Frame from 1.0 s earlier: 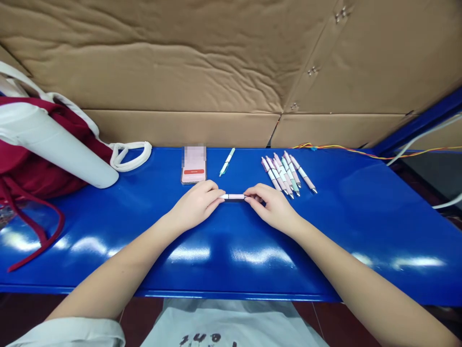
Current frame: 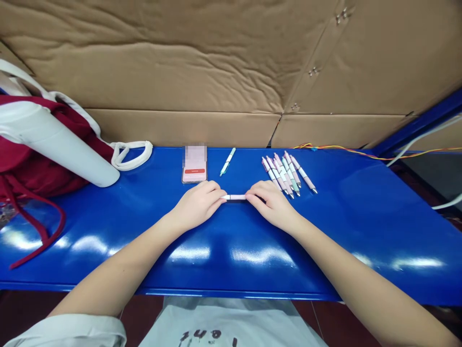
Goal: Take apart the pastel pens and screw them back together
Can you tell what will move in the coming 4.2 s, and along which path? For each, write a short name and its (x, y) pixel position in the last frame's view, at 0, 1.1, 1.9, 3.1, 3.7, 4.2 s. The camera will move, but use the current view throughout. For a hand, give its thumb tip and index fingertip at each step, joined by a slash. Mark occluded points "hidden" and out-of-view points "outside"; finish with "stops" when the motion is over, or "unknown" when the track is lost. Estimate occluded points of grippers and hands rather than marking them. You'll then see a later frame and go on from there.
pink and white pen: (230, 197) (232, 199) (237, 166) stops
pink and white pen: (271, 175) (271, 175) (273, 170) (230, 200) stops
left hand: (225, 199)/(227, 196) (227, 200)/(227, 199) (237, 177)/(233, 165) (226, 202)/(226, 199) (227, 202)/(226, 199) (229, 203)/(230, 199)
right hand: (246, 196)/(245, 198) (246, 199)/(248, 207) (277, 179)/(279, 185) (244, 203)/(245, 200) (246, 201)/(245, 205) (246, 201)/(246, 205)

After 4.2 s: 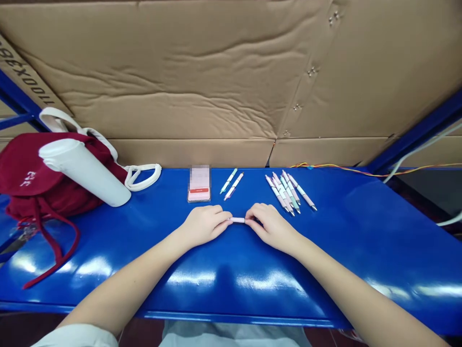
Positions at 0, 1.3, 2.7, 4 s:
right hand: (247, 220)/(247, 223) (257, 215)/(256, 216) (242, 233)/(242, 225) (252, 215)/(249, 218)

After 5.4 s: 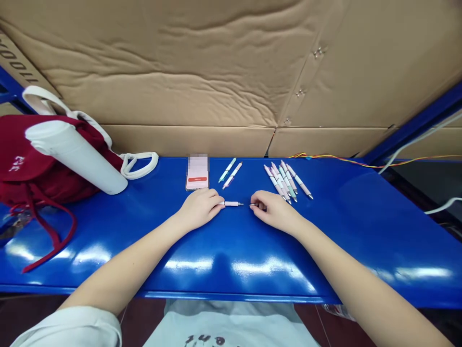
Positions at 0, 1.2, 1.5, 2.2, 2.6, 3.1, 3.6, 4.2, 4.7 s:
pink and white pen: (225, 203) (227, 204) (228, 204) (227, 207) (228, 206) (227, 208) (227, 208) (231, 208) (236, 187)
right hand: (253, 206)/(251, 208) (245, 205)/(240, 205) (245, 204)/(242, 206) (244, 208)/(242, 207) (240, 211)/(239, 205) (242, 208)/(242, 210) (241, 210)/(240, 210) (243, 207)/(243, 210) (272, 185)/(274, 177)

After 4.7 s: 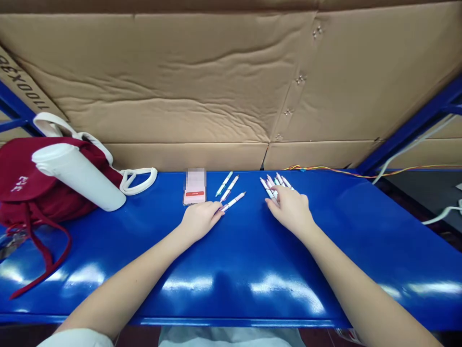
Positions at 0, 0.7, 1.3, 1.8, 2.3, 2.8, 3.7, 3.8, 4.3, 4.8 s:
pink and white pen: (232, 202) (227, 187) stops
pink and white pen: (269, 192) (250, 210) (230, 228) (231, 228) (229, 223) (226, 225) (226, 225) (227, 225) (225, 221) (208, 219)
small metal pen tip: hidden hidden hidden hidden hidden hidden hidden hidden (246, 221) (234, 228)
left hand: (223, 213)/(220, 210) (222, 218)/(224, 211) (230, 226)/(230, 223) (229, 230)/(225, 229) (228, 224)/(225, 224) (226, 226)/(225, 223) (227, 226)/(226, 221) (227, 227)/(226, 222) (225, 223)/(224, 222) (230, 227)/(229, 223)
right hand: (268, 200)/(270, 192) (259, 218)/(268, 226) (238, 224)/(240, 230) (242, 229)/(244, 235) (239, 227)/(242, 226) (239, 222)/(240, 226) (239, 225)/(237, 226) (240, 223)/(237, 227) (249, 222)/(246, 223) (235, 230)/(233, 231)

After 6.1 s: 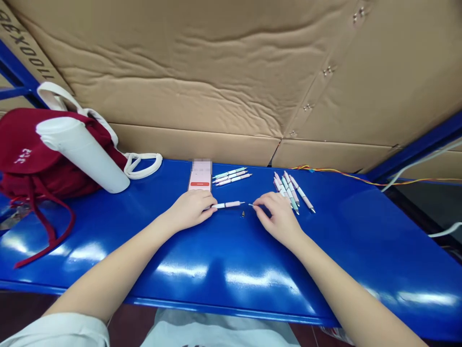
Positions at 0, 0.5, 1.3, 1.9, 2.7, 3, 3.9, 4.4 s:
pink and white pen: (224, 205) (226, 207) (227, 210) (224, 205) (229, 212) stops
right hand: (255, 206)/(253, 207) (256, 208)/(253, 209) (250, 212)/(246, 215) (250, 217)/(241, 215) (251, 214)/(246, 213) (247, 215)/(243, 216) (249, 214)/(247, 212) (245, 217)/(243, 216)

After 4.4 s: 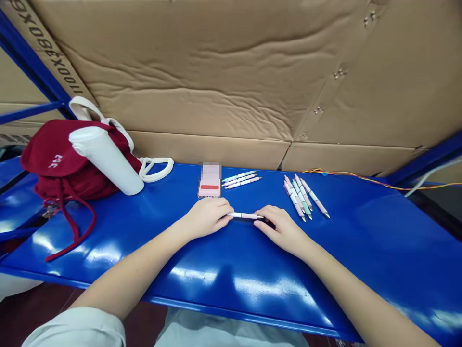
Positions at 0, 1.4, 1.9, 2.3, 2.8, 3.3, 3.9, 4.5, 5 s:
pink and white pen: (240, 215) (240, 210) (229, 200) stops
pink and white pen: (294, 200) (294, 200) (288, 197) (247, 222) (245, 224) stops
left hand: (232, 216)/(233, 215) (233, 214)/(231, 212) (229, 207)/(224, 203) (243, 225)/(245, 215) (240, 225)/(236, 223) (238, 223)/(235, 223) (238, 224)/(234, 226) (240, 226)/(235, 227) (241, 227)/(237, 227)
right hand: (257, 221)/(254, 219) (266, 212)/(271, 210) (294, 205)/(302, 211) (258, 224)/(259, 227) (262, 226)/(261, 232) (261, 224)/(262, 229) (259, 227)/(256, 229) stops

